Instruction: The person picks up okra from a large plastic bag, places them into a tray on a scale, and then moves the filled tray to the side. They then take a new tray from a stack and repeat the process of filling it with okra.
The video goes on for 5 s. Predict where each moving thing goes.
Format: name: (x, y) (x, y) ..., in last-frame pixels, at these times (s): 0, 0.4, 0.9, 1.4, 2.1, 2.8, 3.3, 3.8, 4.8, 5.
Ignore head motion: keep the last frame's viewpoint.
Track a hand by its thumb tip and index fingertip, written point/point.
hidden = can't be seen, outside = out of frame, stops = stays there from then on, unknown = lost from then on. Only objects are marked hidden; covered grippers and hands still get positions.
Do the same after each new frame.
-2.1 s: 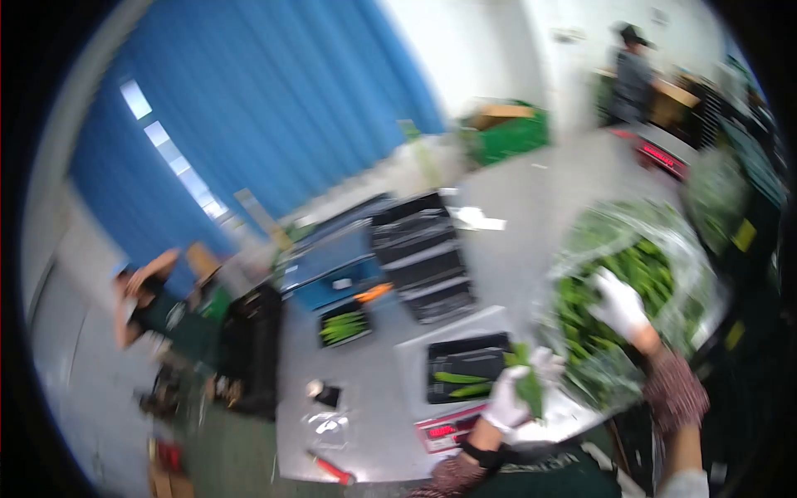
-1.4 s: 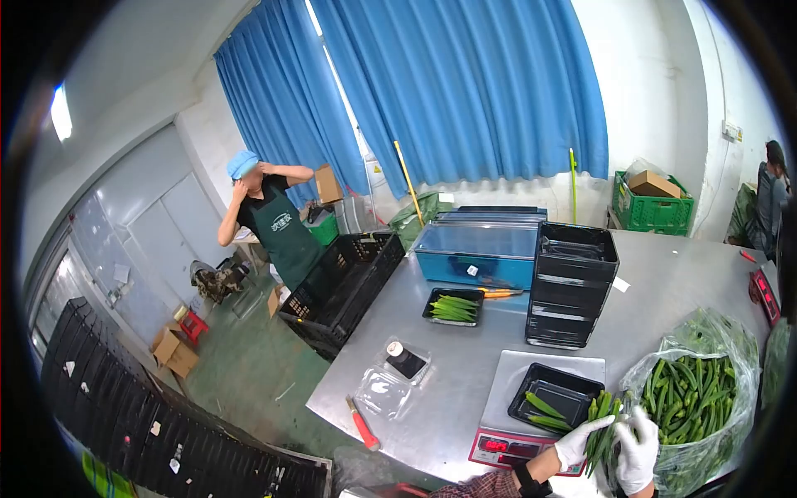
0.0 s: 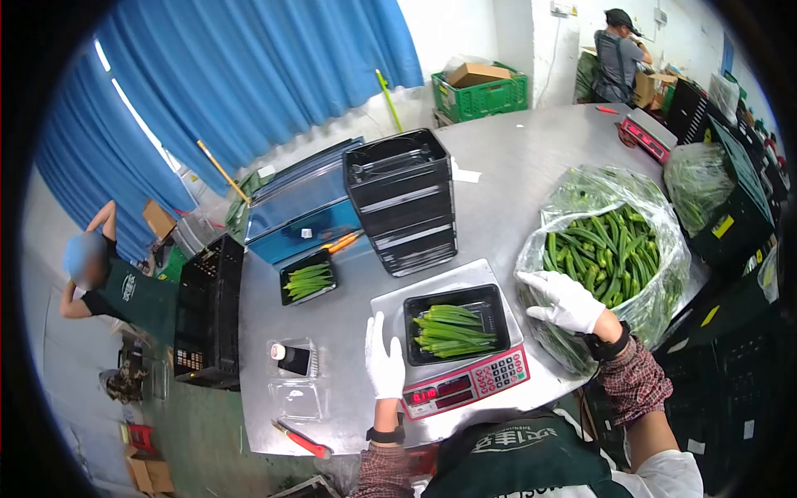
bunch of okra: hidden hidden hidden (570, 302) (532, 319) (577, 341) (552, 323) (537, 321) (535, 316) (542, 322)
left hand: (394, 341)/(380, 316) (464, 338)/(447, 305) (514, 338)/(508, 308) (580, 333)/(601, 310) (538, 313)/(534, 294) (549, 329)/(565, 323) (536, 317)/(553, 300) (520, 311)/(539, 301) (503, 303)/(530, 291) (521, 308)/(535, 295)
right hand: (531, 313)/(521, 274) (604, 294)/(604, 269) (545, 248)/(549, 235) (576, 350)/(564, 335) (586, 253)/(591, 240) (580, 319)/(577, 307) (600, 300)/(589, 287) (571, 317)/(574, 298) (579, 257)/(582, 251) (538, 311)/(556, 305)

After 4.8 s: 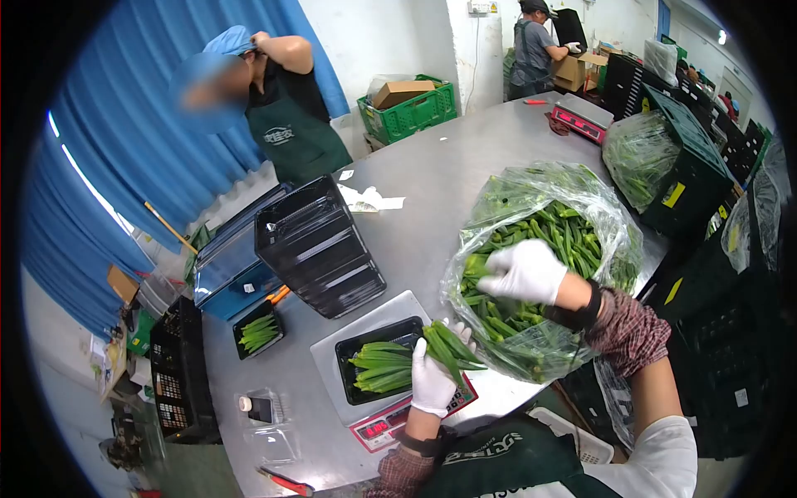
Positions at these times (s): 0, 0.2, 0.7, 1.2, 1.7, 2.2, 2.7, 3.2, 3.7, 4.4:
bunch of okra: (451, 349) (457, 354) (424, 365) (418, 369) (401, 370) (378, 363) stops
okra pod: hidden hidden hidden hidden hidden hidden (377, 315) (378, 340) (371, 344) (371, 344)
left hand: (418, 339)/(448, 321) (436, 342)/(453, 325) (422, 358)/(423, 331) (423, 371)/(425, 344) (414, 371)/(405, 351) (323, 396)/(314, 379) (322, 389)/(310, 368) (343, 384)/(326, 359) (344, 387)/(326, 362) (349, 391)/(344, 375)
right hand: (483, 285)/(491, 274) (451, 344)/(475, 332) (456, 369)/(442, 354) (441, 373)/(436, 345) (415, 399)/(412, 346) (388, 365)/(375, 341) (390, 320)/(385, 307) (415, 357)/(410, 340) (399, 377)/(392, 362) (384, 329)/(370, 312)

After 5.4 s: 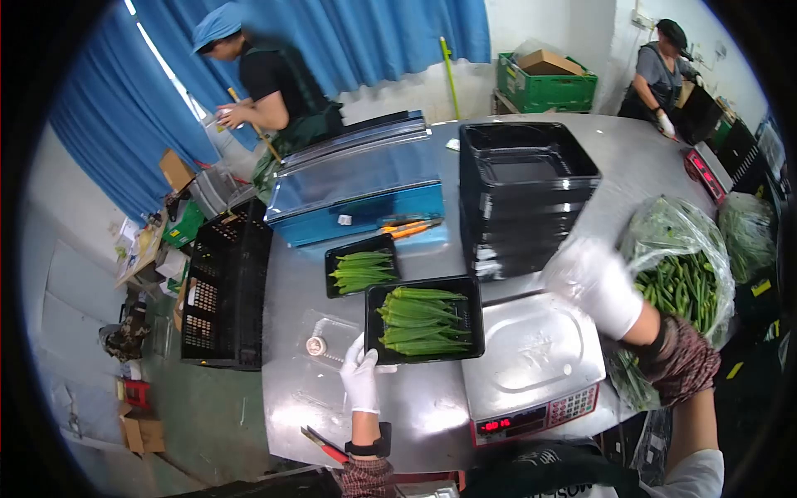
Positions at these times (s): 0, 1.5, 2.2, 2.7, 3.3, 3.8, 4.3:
black plastic tray: (423, 320) (526, 365) stops
bunch of okra: (421, 322) (523, 366) stops
okra pod: hidden (618, 401) (603, 408) (672, 425) hidden hidden hidden
left hand: (372, 351)/(368, 331) (600, 411)/(612, 384) (595, 419)/(603, 393) (628, 422)/(642, 385) (617, 431)/(630, 404) (605, 433)/(615, 404) (517, 424)/(508, 400)
right hand: (552, 288)/(551, 282) (636, 404)/(638, 378) (647, 379)/(644, 362) (689, 431)/(690, 418) (664, 340)/(672, 341) (651, 322)/(659, 305) (561, 352)/(551, 329)

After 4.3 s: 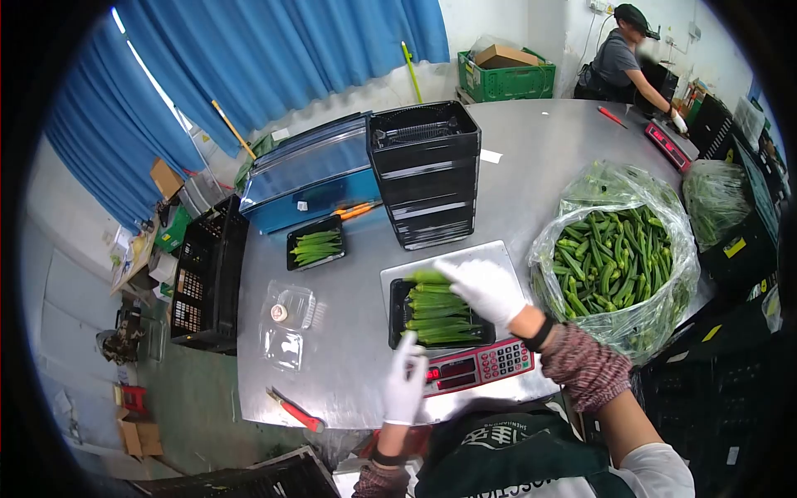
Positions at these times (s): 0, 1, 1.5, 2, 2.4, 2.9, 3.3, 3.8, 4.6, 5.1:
black plastic tray: (441, 312) (317, 258) (310, 237) (368, 295) (434, 324) stops
bunch of okra: (438, 316) (316, 260) (310, 238) (367, 297) (434, 325) (443, 320) stops
okra pod: (431, 276) (317, 240) (308, 219) (369, 270) hidden hidden hidden hidden hidden hidden
okra pod: hidden hidden hidden hidden hidden hidden (488, 349) (554, 375) hidden hidden
left hand: (424, 360)/(409, 332) (287, 288)/(285, 277) (279, 260)/(279, 251) (318, 316)/(318, 300) (384, 342)/(384, 325) (458, 349)/(464, 317) (488, 360)/(492, 334) (554, 384)/(560, 339) (529, 371)/(536, 339) (559, 308)/(560, 289)
right hand: (458, 288)/(442, 265) (463, 143)/(461, 138) (463, 145)/(460, 138) (429, 274)/(421, 259) (472, 315)/(474, 309) (498, 342)/(503, 338) (622, 338)/(610, 356) (575, 380)/(573, 366) (616, 270)/(621, 265) (572, 327)/(585, 318)

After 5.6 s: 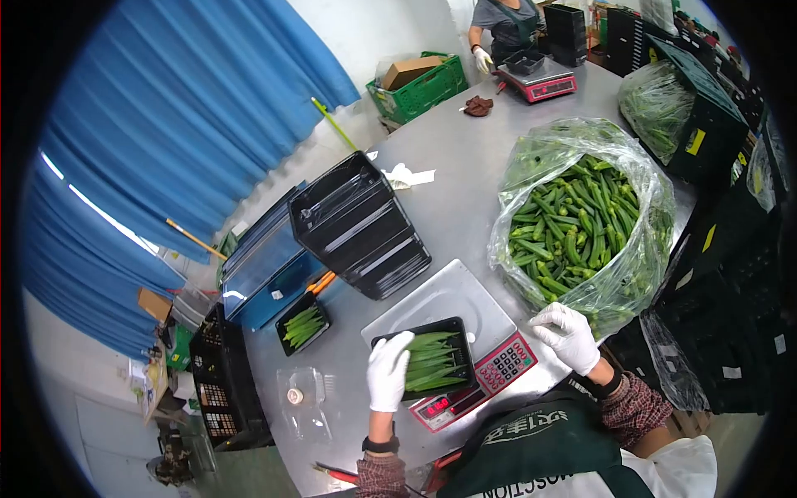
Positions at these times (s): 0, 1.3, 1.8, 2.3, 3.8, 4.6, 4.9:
black plastic tray: (423, 360) (298, 332) (299, 321) stops
black plastic tray: hidden (340, 199) (371, 267) (409, 344) (419, 347) stops
bunch of okra: (428, 362) (298, 335) (298, 322) stops
left hand: (407, 353)/(410, 339) (280, 362)/(278, 356) unknown
right hand: (535, 332)/(535, 326) (360, 204)/(367, 197) unknown

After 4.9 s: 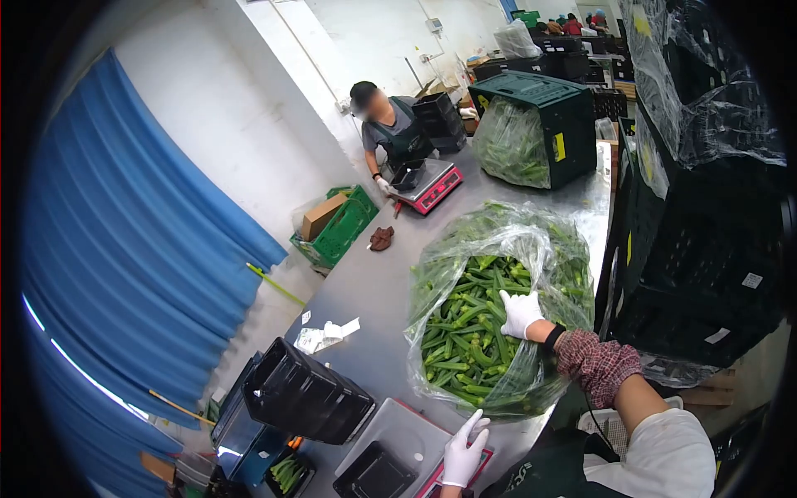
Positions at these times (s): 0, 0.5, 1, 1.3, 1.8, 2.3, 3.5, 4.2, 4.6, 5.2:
bunch of okra: hidden (443, 302) (436, 384) (438, 386) (437, 388) (452, 407) (423, 445) (356, 482) (376, 484) (376, 484)
left hand: (484, 433)/(477, 413) (453, 409)/(442, 389) (429, 381)/(445, 365) (417, 386)/(431, 367) (428, 385)/(435, 370) (440, 400)/(457, 389) (395, 443)/(407, 421) outside/(355, 486) (375, 495)/(347, 488) (528, 418)/(522, 391)
right hand: (502, 332)/(504, 292) (449, 320)/(441, 276) (445, 403)/(424, 361) (461, 397)/(444, 359) (464, 391)/(451, 366) (473, 406)/(445, 393) (425, 426)/(419, 406) (373, 490)/(353, 469) (385, 447)/(365, 429) (556, 348)/(558, 326)

